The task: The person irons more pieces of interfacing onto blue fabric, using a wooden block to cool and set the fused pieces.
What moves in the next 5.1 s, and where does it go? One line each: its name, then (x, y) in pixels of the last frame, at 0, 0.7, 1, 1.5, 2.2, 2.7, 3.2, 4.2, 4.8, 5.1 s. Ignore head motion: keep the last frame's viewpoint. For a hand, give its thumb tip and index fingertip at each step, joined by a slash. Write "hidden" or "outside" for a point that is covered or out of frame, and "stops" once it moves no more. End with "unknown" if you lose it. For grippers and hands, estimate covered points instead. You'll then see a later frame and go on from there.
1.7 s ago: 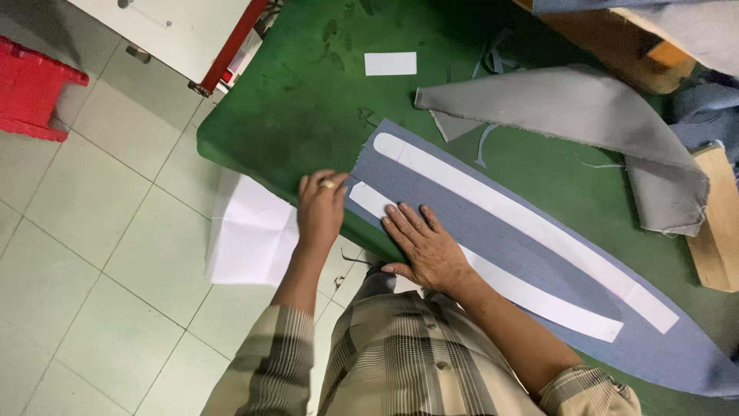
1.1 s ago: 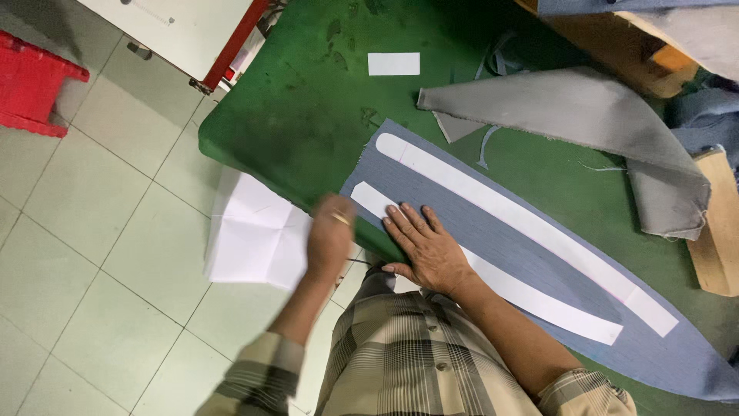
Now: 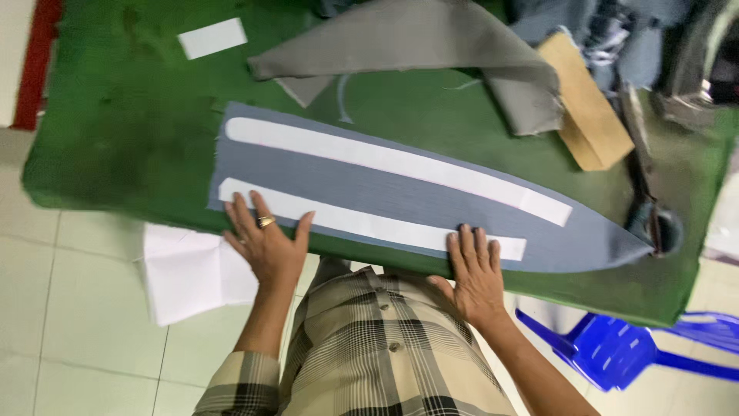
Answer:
grey pressing cloth: (433, 40) (433, 40) (433, 40) (433, 40) (409, 44) (259, 199) (306, 181) (334, 222) (319, 216) (308, 215)
left hand: (314, 218)/(253, 193) (320, 211)/(293, 200) (349, 219)/(288, 200) (348, 222)/(289, 200) (318, 216)/(285, 205) (320, 222)/(294, 216) (322, 226)/(294, 220) (317, 233)/(298, 225) (238, 211)/(224, 195) (131, 193)/(172, 182)
right hand: (427, 279)/(448, 234) (427, 279)/(448, 237) (442, 275)/(456, 237) (414, 102)/(413, 96) (307, 42)/(313, 43) (244, 131)/(224, 105) (451, 190)/(466, 191) (429, 249)/(435, 247) (306, 234)/(287, 220) (302, 242)/(283, 220)

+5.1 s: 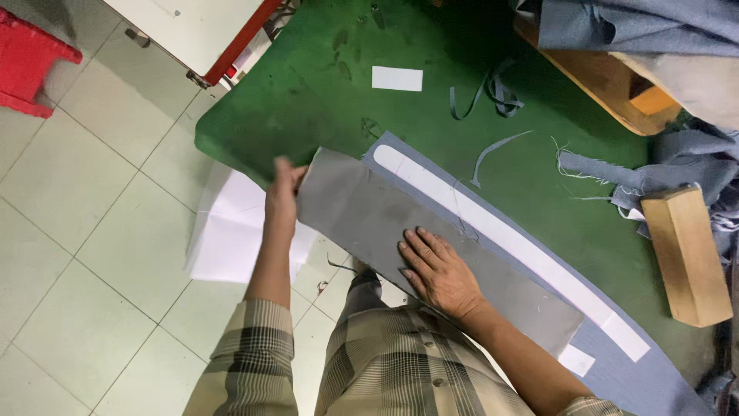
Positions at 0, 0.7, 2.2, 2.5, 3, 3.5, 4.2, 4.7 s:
grey pressing cloth: (430, 252) (427, 274) stops
steam iron with black handle: hidden hidden hidden (556, 338) (472, 302) (407, 257) (374, 229) (357, 219)
left hand: (297, 171)/(321, 174) (396, 238)/(396, 232) (453, 275)/(404, 225) (452, 277)/(403, 227) (391, 239)/(372, 207) (350, 218)/(334, 190) (329, 215)/(317, 188) (323, 213)/(313, 186)

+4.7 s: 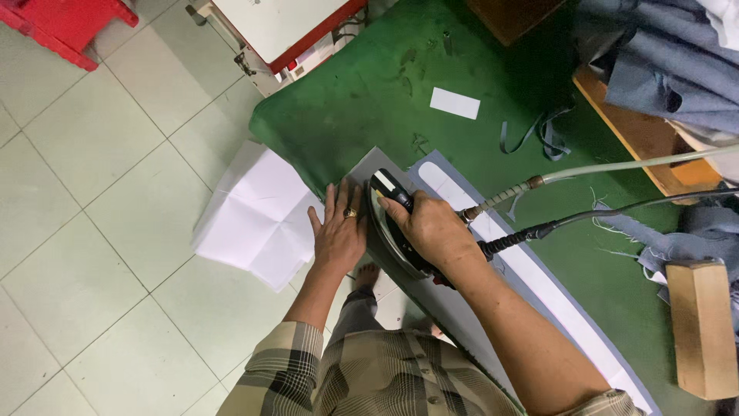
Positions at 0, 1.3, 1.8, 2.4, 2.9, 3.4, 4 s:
left hand: (363, 215)/(358, 187) (413, 254)/(400, 233) (413, 252)/(395, 244) (357, 222)/(350, 183) (359, 223)/(353, 184) (359, 221)/(355, 186) (358, 223)/(359, 190)

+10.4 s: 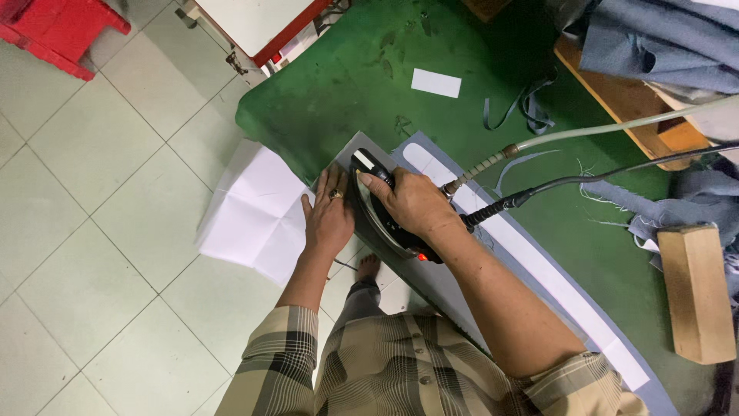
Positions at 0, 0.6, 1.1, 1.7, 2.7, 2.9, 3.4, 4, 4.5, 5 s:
grey pressing cloth: (438, 284) (438, 284) (438, 284) (438, 284) (438, 284) (438, 284) (438, 284) (432, 242) (458, 247) (442, 242)
steam iron with black handle: (391, 206) (391, 206) (391, 205) (391, 205) (391, 206) (391, 206) (392, 203) (421, 250) (435, 260) (406, 229)
left hand: (346, 206)/(347, 176) (347, 207)/(346, 175) (346, 206)/(346, 175) (346, 206)/(346, 175) (346, 207)/(346, 175) (345, 206)/(346, 175) (346, 203)/(346, 174) (356, 160)/(342, 144) (368, 240)/(364, 242) (356, 161)/(360, 146)
right hand: (365, 172)/(392, 195) (366, 172)/(393, 194) (366, 172)/(392, 193) (367, 172)/(392, 194) (366, 172)/(392, 192) (366, 172)/(392, 193) (366, 172)/(392, 191) (404, 231)/(428, 247) (418, 242)/(440, 258) (392, 210)/(415, 224)

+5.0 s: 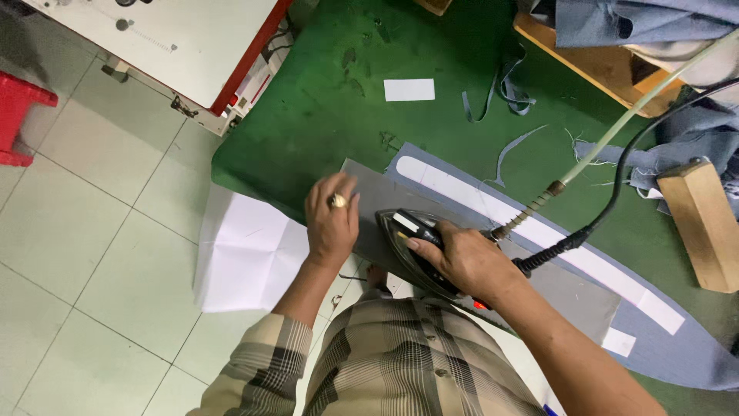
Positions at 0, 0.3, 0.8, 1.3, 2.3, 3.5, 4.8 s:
grey pressing cloth: (468, 254) (480, 264) stops
steam iron with black handle: (432, 254) (411, 241) (383, 230) (386, 226) (387, 229) (361, 218) (365, 219)
left hand: (357, 194)/(357, 179) (355, 227)/(351, 204) (346, 232)/(333, 206) (347, 233)/(327, 206) (339, 212)/(345, 179) (329, 212)/(339, 186) (329, 212)/(341, 187)
right hand: (414, 240)/(437, 244) (388, 224)/(415, 230) (357, 207)/(385, 213) (357, 210)/(380, 196) (367, 190)/(391, 210) (354, 175)/(375, 202) (356, 174)/(376, 200)

